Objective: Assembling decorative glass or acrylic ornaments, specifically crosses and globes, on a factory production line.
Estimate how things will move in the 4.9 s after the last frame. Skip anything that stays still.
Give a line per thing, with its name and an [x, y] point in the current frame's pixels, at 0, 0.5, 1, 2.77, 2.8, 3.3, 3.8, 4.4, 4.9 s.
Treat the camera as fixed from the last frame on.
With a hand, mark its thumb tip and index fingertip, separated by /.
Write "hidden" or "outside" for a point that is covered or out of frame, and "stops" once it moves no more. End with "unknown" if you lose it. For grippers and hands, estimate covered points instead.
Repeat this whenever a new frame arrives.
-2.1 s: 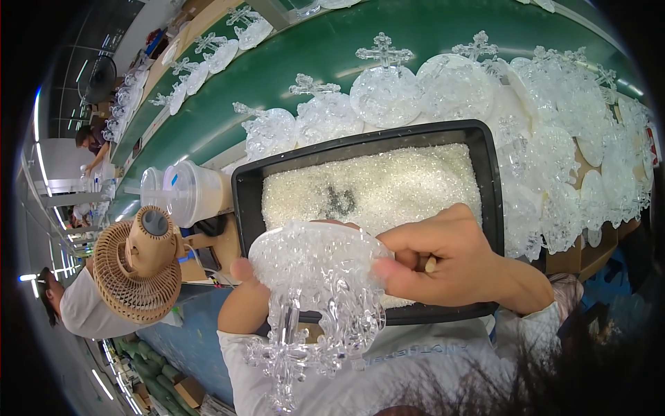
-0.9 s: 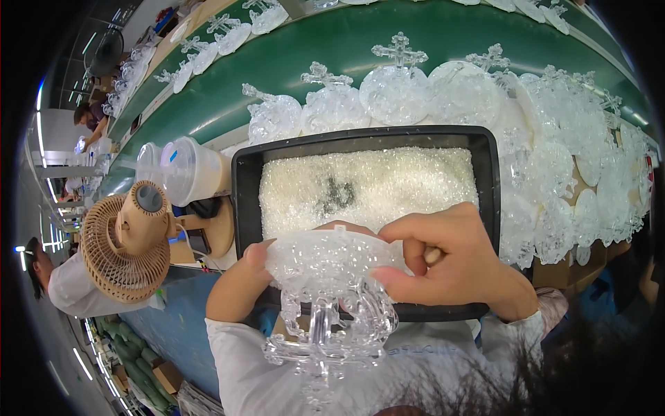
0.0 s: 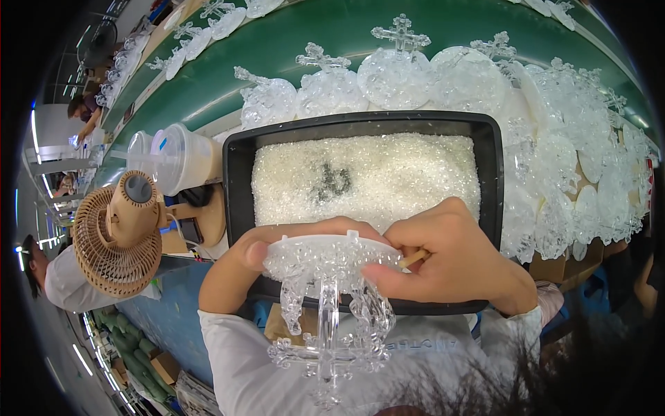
clear acrylic cross ornament with round base: [330, 293] [331, 279] [350, 225] [383, 234] [383, 236] [383, 243] [382, 249] [383, 254] [379, 254]
small wooden brush with gold ferrule: [415, 258] [426, 245] hidden [454, 261] [454, 261] [453, 264] [450, 268] [444, 274] [437, 279]
left hand: [242, 243]/[376, 240] [249, 234]/[378, 225] [228, 180]/[321, 168] [346, 233]/[348, 213] [345, 232]/[348, 212] [342, 240]/[345, 220] [344, 241]/[345, 227] [347, 243]/[349, 226] [353, 240]/[359, 214]
right hand: [377, 276]/[407, 267] [382, 267]/[400, 250] [424, 227]/[433, 211] [412, 271]/[390, 263] [412, 272]/[390, 265] [402, 285]/[380, 287] [405, 291]/[380, 291] [398, 301]/[380, 300] [392, 318]/[389, 299]

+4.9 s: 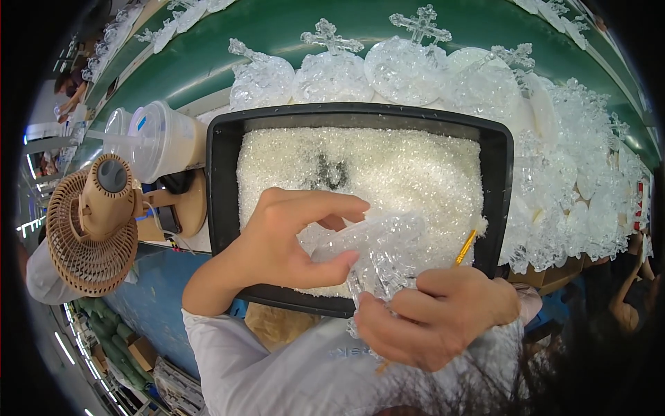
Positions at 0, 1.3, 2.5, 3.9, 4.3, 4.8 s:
clear acrylic cross ornament with round base: [380, 262] [384, 220] [377, 229] [380, 234] [386, 238] [385, 251]
small wooden brush with gold ferrule: [439, 291] hidden [484, 290] [484, 296] [484, 296] [479, 298]
left hand: [352, 245]/[361, 217] [314, 223]/[342, 155] [323, 217]/[355, 155] [325, 236]/[348, 162] [323, 228]/[349, 162] [320, 238]/[348, 174]
right hand: [390, 329]/[389, 310] [427, 241]/[432, 214] [431, 251]/[435, 223] [425, 282]/[440, 252] [423, 288]/[435, 261] [411, 312]/[424, 290]

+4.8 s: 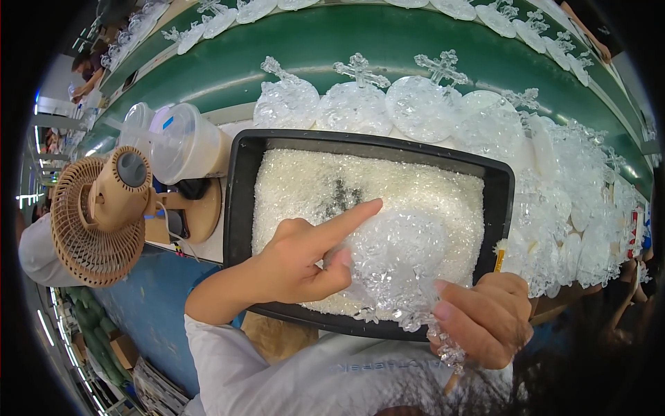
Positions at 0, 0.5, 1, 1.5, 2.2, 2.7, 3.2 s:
clear acrylic cross ornament with round base: [402, 270] [395, 281] [392, 284] [390, 286] [385, 291] [411, 258] [407, 253]
small wooden brush with gold ferrule: [483, 312] [480, 313] [473, 314] [470, 314] [457, 312] [495, 308] [492, 309]
left hand: [339, 256]/[373, 200] [344, 263]/[358, 246] [344, 269]/[352, 257] [340, 270]/[347, 260] [345, 279]/[353, 266] [341, 208]/[354, 194] [335, 258]/[367, 192]
right hand: [422, 325]/[436, 304] [417, 333]/[413, 323] [410, 334]/[404, 326] [403, 334]/[397, 327] [403, 334]/[389, 327] [467, 277]/[478, 251] [469, 279]/[477, 257]

